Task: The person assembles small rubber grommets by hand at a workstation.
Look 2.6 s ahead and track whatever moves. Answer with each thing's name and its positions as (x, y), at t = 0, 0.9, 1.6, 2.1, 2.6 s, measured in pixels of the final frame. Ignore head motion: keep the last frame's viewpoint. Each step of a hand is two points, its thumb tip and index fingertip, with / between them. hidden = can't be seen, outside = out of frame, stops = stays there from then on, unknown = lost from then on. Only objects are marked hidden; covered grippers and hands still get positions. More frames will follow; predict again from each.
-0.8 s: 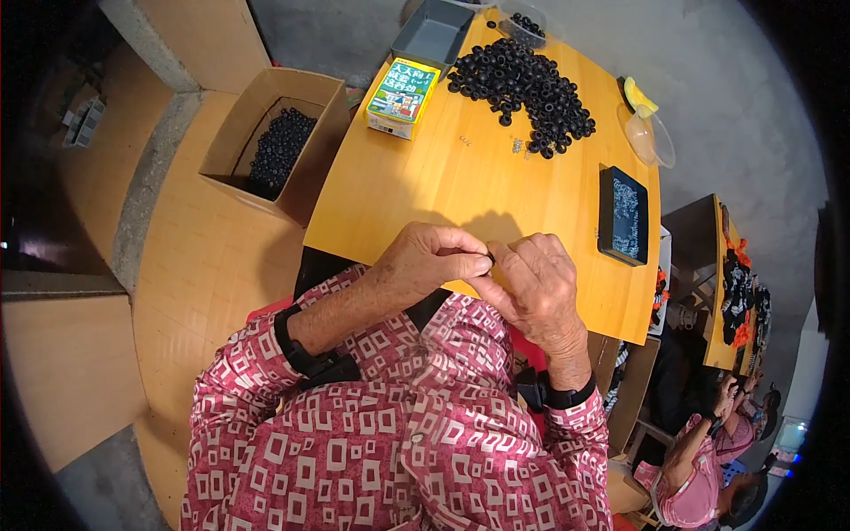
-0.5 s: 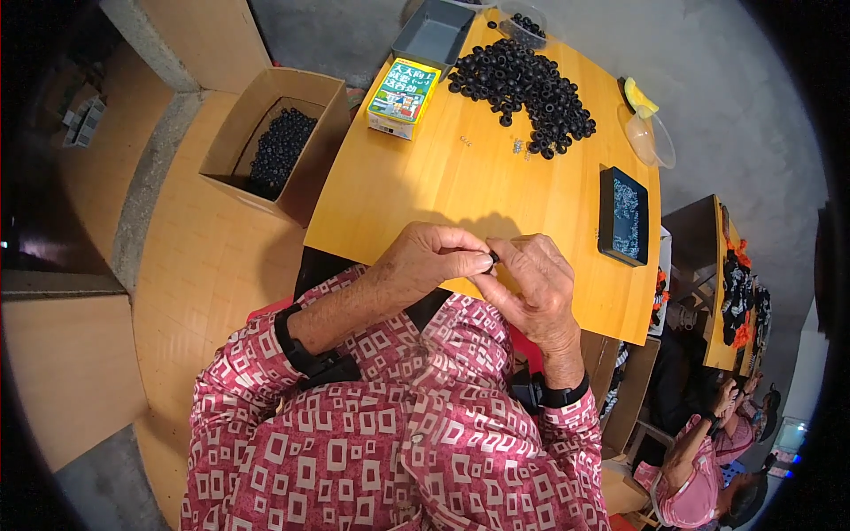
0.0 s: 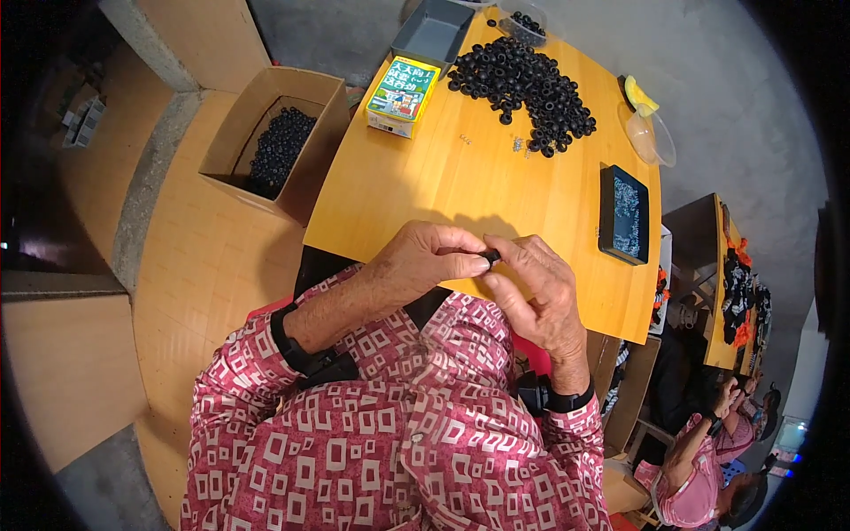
right hand: (491, 275)/(494, 243) (483, 278)/(496, 251) (483, 272)/(502, 246) (500, 277)/(505, 250) (510, 262)/(511, 240)

